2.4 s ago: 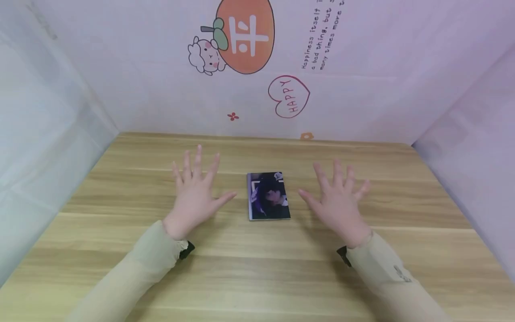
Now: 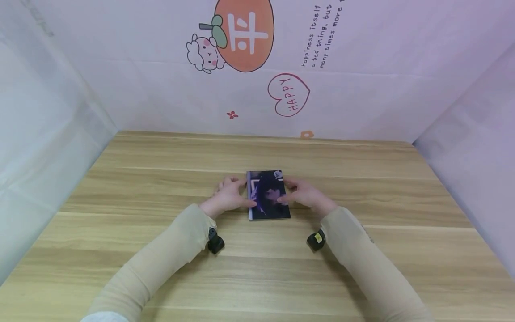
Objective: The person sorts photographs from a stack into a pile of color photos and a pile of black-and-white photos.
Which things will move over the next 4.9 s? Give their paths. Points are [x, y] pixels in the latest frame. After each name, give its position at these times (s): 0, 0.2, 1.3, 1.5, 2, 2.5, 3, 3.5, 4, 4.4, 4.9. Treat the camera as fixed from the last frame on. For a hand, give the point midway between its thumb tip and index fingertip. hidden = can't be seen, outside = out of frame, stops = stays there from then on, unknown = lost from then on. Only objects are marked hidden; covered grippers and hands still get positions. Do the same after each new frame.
purple-toned color portrait photo: [268, 195] [268, 193] [299, 197] [308, 199] [326, 201] [332, 200] [332, 203] stops
left hand: [256, 190] [257, 188] [286, 189] [296, 191] [313, 194] [321, 197] [322, 208] [320, 211] [322, 201] [326, 198] [310, 197]
right hand: [284, 189] [287, 185] [319, 188] [327, 191] [344, 192] [349, 193] [348, 196] [349, 199] [351, 195] [344, 191] [329, 196]

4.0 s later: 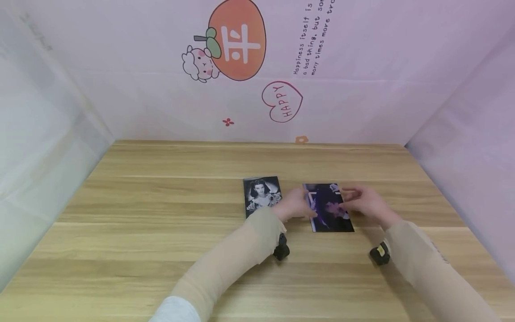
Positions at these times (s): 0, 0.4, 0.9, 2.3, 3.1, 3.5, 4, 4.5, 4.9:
left hand: [317, 203] [321, 200] [305, 200] [248, 195] [250, 196] [251, 197] [251, 198] [251, 196] [248, 193]
right hand: [345, 197] [339, 193] [324, 198] [287, 197] [285, 195] [283, 199] [283, 198] [282, 195] [281, 192]

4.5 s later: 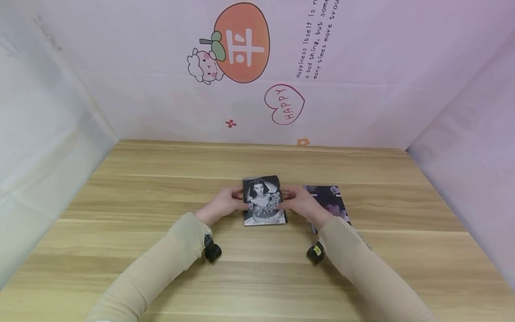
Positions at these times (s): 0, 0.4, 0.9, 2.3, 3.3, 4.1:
black-and-white portrait photo of a woman: [263, 200] [261, 199] [252, 190] [195, 195] [192, 202] [192, 203]
left hand: [252, 196] [250, 194] [240, 186] [184, 190] [184, 200] [185, 201]
right hand: [283, 197] [282, 193] [274, 187] [218, 191] [214, 200] [214, 198]

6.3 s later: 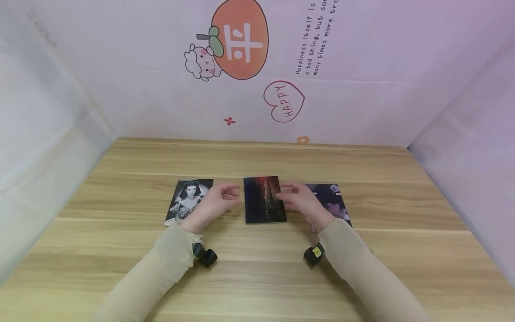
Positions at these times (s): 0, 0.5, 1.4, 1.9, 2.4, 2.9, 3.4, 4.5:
dark red and blue cityscape photo: [265, 199] [265, 199] [265, 200] [264, 200] [264, 199] [265, 194] [273, 194] [314, 202]
left hand: [245, 194] [251, 195] [252, 198] [253, 198] [252, 198] [252, 194] [258, 193] [299, 203]
right hand: [284, 190] [288, 190] [284, 194] [282, 193] [283, 193] [286, 188] [296, 187] [336, 197]

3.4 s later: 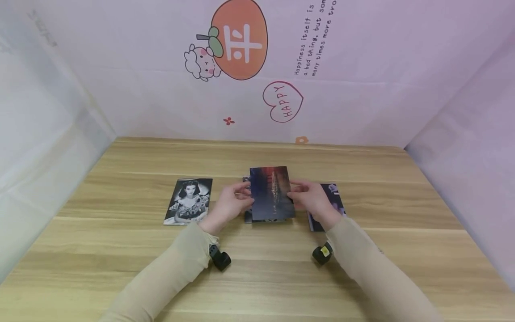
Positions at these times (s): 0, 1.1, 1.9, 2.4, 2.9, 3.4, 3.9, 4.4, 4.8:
dark red and blue cityscape photo: [272, 193] [313, 201] [326, 206] stops
left hand: [257, 192] [298, 202] [311, 203] [313, 205] [312, 205] [312, 204] [305, 200] [286, 197] [272, 193]
right hand: [295, 186] [334, 196] [347, 203] [348, 204] [347, 205] [348, 203] [337, 198] [319, 198] [305, 197]

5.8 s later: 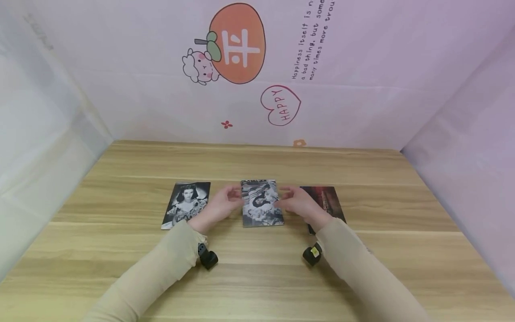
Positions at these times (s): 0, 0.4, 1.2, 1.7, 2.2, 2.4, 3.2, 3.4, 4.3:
light black-and-white photo of a woman in a white dress: [262, 203] [261, 203] [262, 203] [261, 202] [263, 199] [263, 198] [256, 195] [249, 194] [196, 200]
left hand: [248, 194] [248, 196] [250, 200] [250, 198] [251, 194] [251, 193] [244, 190] [237, 190] [185, 196]
right hand: [282, 195] [279, 196] [278, 200] [279, 198] [282, 194] [283, 193] [279, 191] [272, 190] [221, 196]

